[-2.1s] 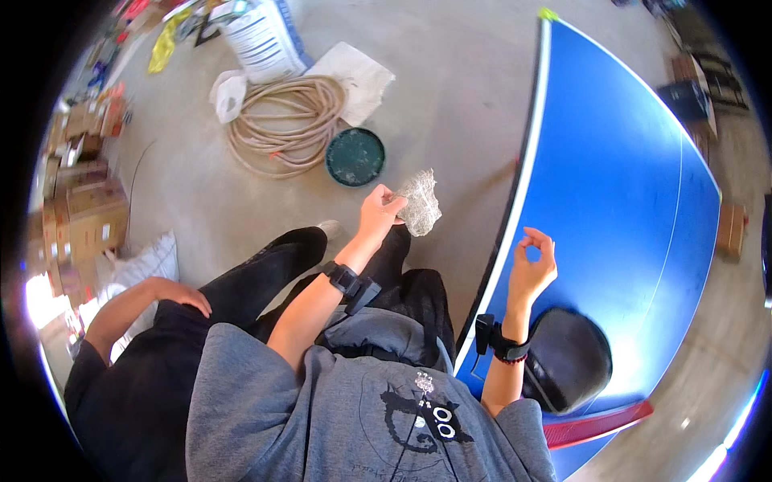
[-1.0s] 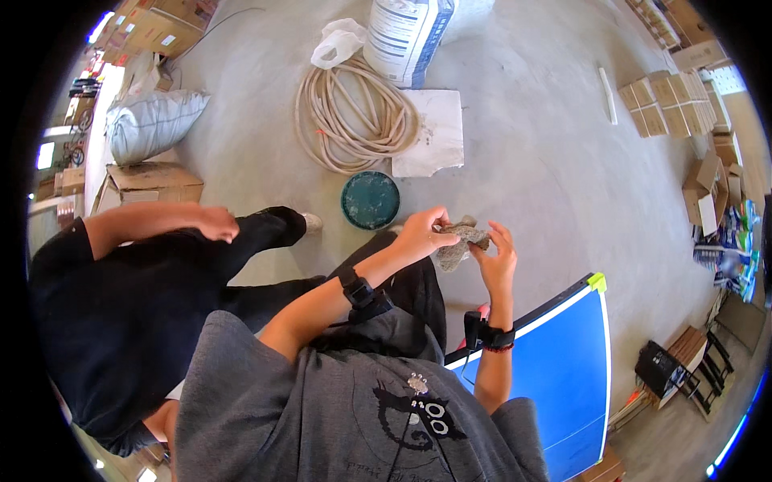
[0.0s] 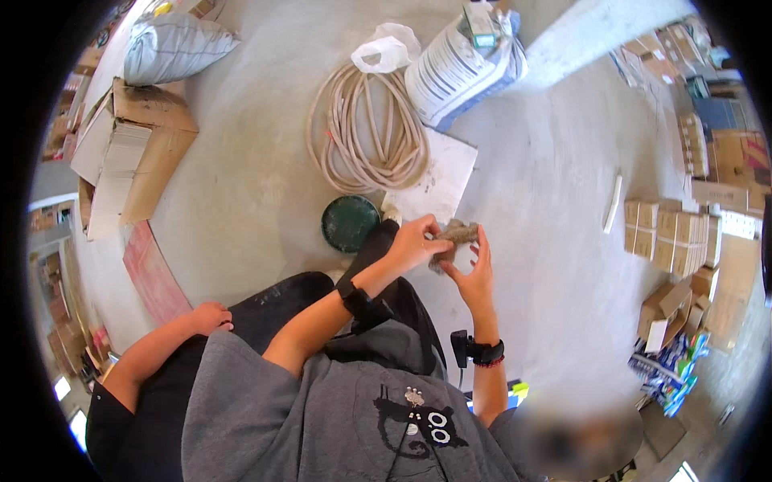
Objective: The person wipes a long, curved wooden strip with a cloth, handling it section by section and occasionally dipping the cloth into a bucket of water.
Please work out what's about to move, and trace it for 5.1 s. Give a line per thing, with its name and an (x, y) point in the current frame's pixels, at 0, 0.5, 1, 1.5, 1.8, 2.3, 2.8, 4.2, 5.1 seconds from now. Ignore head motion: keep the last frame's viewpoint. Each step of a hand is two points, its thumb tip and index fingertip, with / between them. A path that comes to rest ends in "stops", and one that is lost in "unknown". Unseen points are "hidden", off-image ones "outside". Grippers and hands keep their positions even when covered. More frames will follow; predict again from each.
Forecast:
brown-grey cloth rag: (454, 239) (462, 194) (386, 190) (364, 196) (367, 191) (380, 209) (378, 213) stops
long coiled beige hose: (368, 129) (368, 129) (368, 129) (368, 129) (368, 129) (368, 129) (369, 145) (371, 151) (372, 151)
left hand: (447, 244)/(434, 239) (456, 197)/(446, 194) (373, 181)/(371, 182) (353, 189)/(355, 187) (355, 185)/(357, 182) (369, 205)/(364, 204) (364, 211)/(363, 213) (369, 212)/(366, 211) (370, 218)/(368, 217)
right hand: (448, 264)/(480, 230) (460, 205)/(473, 172) (477, 156)/(475, 145) (435, 145)/(436, 144) (429, 146)/(429, 145) (374, 161)/(376, 160) (363, 157)/(358, 155) (371, 152)/(364, 154) (350, 137)/(343, 139)

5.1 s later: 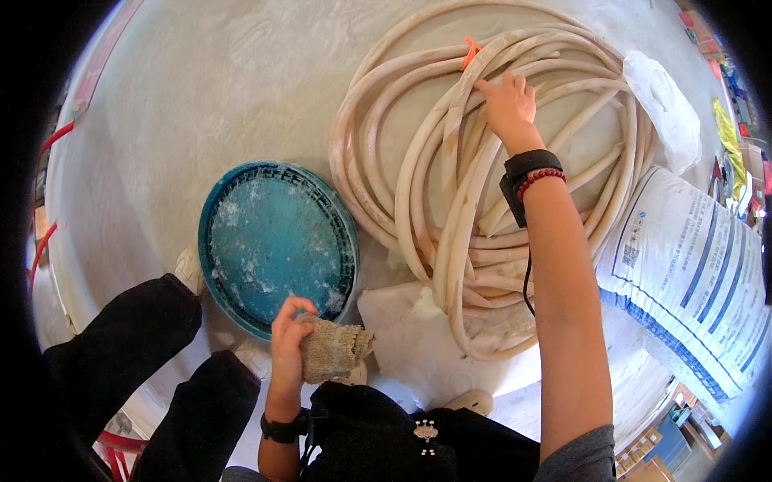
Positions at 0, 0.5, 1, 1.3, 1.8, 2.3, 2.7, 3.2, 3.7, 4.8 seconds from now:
brown-grey cloth rag: (334, 351) (334, 349) (346, 344) (335, 347) (339, 361) (334, 373) (345, 375) (364, 353) (478, 357) (492, 343)
long coiled beige hose: (485, 169) (490, 182) (494, 187) (485, 187) (489, 174) (506, 197) (502, 197) (504, 205) (529, 242) (510, 235)
left hand: (306, 324)/(310, 309) (306, 325)/(310, 313) (320, 320)/(324, 307) (309, 322)/(313, 310) (311, 333)/(313, 320) (305, 350)/(308, 337) (315, 352)/(319, 338) (332, 349)/(319, 321) (469, 355)/(475, 324) (518, 338)/(518, 312)
right hand: (496, 102)/(481, 86) (538, 169)/(531, 165) (519, 146)/(530, 142) (488, 125)/(506, 120) (502, 126)/(508, 121) (639, 177)/(631, 169) (679, 244)/(671, 236) (580, 321)/(576, 318) (544, 370)/(534, 362) (531, 325)/(521, 311)

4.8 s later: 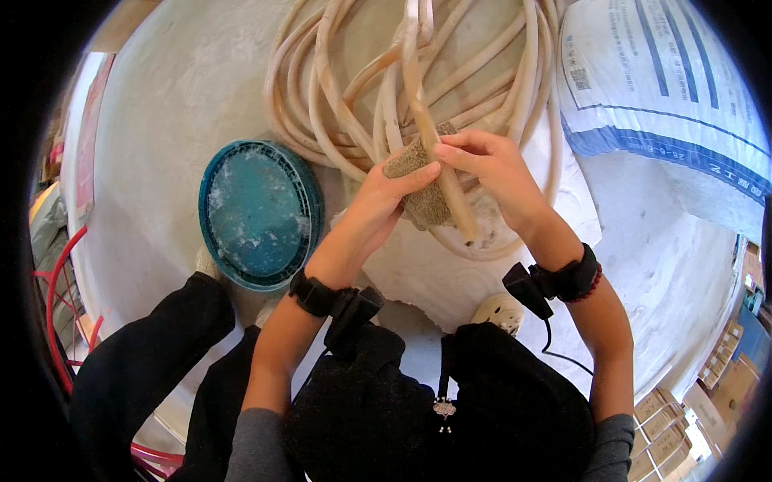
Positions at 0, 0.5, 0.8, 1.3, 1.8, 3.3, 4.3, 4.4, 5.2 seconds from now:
brown-grey cloth rag: (420, 187) (420, 172) (421, 161) (453, 162) (401, 158) (435, 206) (451, 224) (452, 230) (518, 221)
long coiled beige hose: (419, 102) (406, 107) (402, 105) (394, 115) (392, 109) (417, 130) (421, 133) (422, 134) (416, 144)
left hand: (434, 163)/(439, 151) (412, 140)/(428, 142) (411, 134)/(417, 128) (397, 144)/(395, 128) (401, 188)/(380, 174) (411, 203)/(415, 204) (427, 174)/(436, 162) (425, 175)/(434, 162) (407, 137)/(417, 139)
right hand: (445, 147)/(441, 148) (449, 153)/(433, 153) (446, 156)/(431, 142) (478, 138)/(457, 130) (384, 135)/(395, 126) (417, 200)/(441, 183) (441, 223)/(456, 196) (441, 230)/(457, 202) (527, 208)/(521, 185)

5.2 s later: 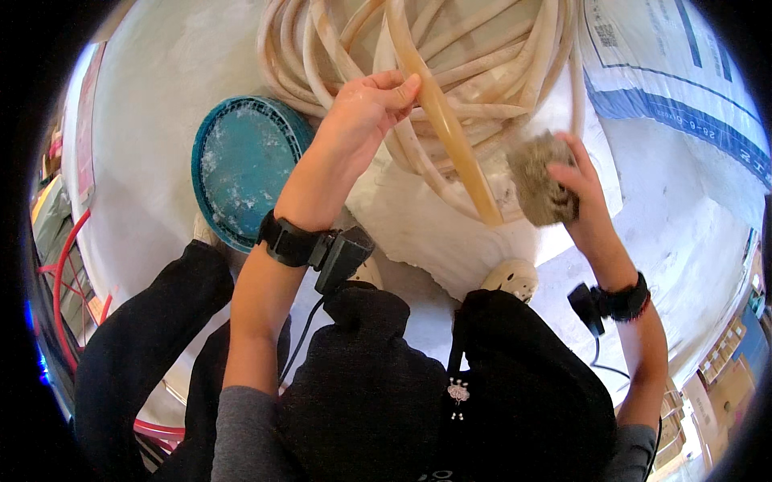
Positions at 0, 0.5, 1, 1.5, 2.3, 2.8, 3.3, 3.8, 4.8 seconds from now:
brown-grey cloth rag: (542, 180) (463, 185) (494, 255) (467, 190) (455, 156) (436, 155) (447, 175) (428, 127) (389, 180)
long coiled beige hose: (426, 84) (433, 82) (416, 88) (442, 76) (420, 76) (408, 86) (400, 89) (395, 86) (403, 82)
left hand: (415, 76)/(426, 80) (425, 83)/(435, 80) (345, 66)/(368, 60) (449, 102)/(454, 107) (458, 168)/(453, 174) (437, 205)/(431, 203) (416, 197)/(420, 191) (372, 189)/(392, 187) (373, 125)/(387, 136)
right hand: (554, 165)/(546, 140) (459, 157)/(443, 134) (490, 254)/(482, 225) (461, 189)/(453, 156) (450, 141)/(458, 117) (426, 144)/(438, 117) (434, 185)/(432, 152) (440, 78)/(415, 88) (379, 170)/(387, 144)

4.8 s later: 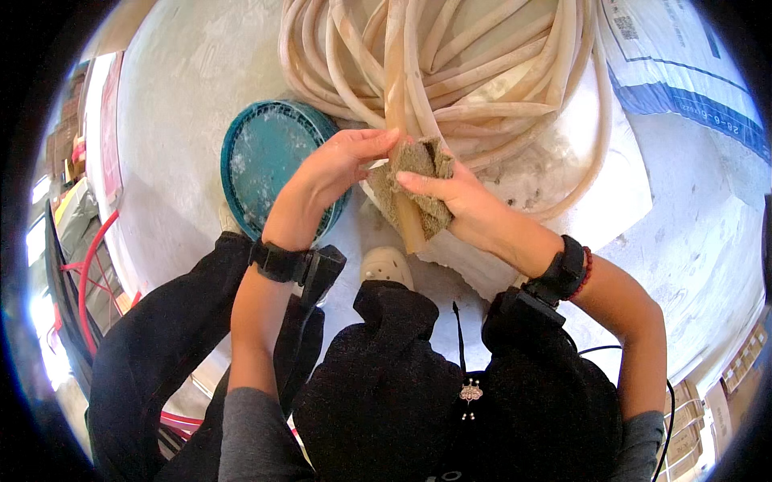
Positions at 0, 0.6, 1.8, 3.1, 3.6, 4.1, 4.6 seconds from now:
brown-grey cloth rag: (414, 183) (476, 252) (362, 114) (363, 76) (360, 196) (423, 29) (506, 50)
long coiled beige hose: (422, 84) (420, 83) (378, 79) (396, 96) (388, 72) (397, 60) (383, 59)
left hand: (395, 129)/(410, 138) (357, 129)/(371, 133) (361, 191)/(390, 152) (410, 210)/(410, 193) (371, 244)/(381, 216) (320, 270)/(342, 249) (302, 246)/(325, 223)
right hand: (403, 174)/(411, 146) (464, 246)/(462, 216) (367, 108)/(336, 77) (368, 70)/(345, 49) (358, 185)/(342, 166) (405, 3)/(409, 7) (528, 5)/(489, 8)

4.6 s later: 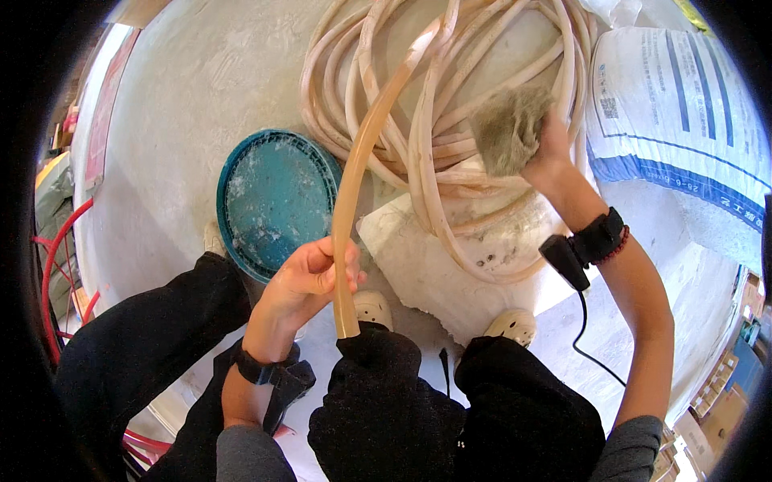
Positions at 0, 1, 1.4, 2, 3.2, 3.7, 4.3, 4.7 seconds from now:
brown-grey cloth rag: (511, 129) (377, 185) (407, 123) (444, 42) (511, 170) (499, 112) (528, 65) (609, 132)
long coiled beige hose: (428, 127) (434, 121) (431, 112) (414, 119) (459, 120) (447, 109) (455, 126) (470, 129)
left hand: (334, 280)/(348, 262) (376, 262)/(392, 248) (368, 282)/(361, 275) (351, 325)/(344, 316) (502, 283)/(512, 274) (487, 267)/(485, 273) (471, 299)/(462, 300) (476, 300)/(465, 301)
right hand: (537, 92)/(506, 90) (404, 122)/(357, 152) (388, 80)/(383, 99) (421, 25)/(429, 32) (508, 143)/(488, 156) (483, 78)/(479, 90) (514, 33)/(514, 46) (643, 101)/(595, 98)

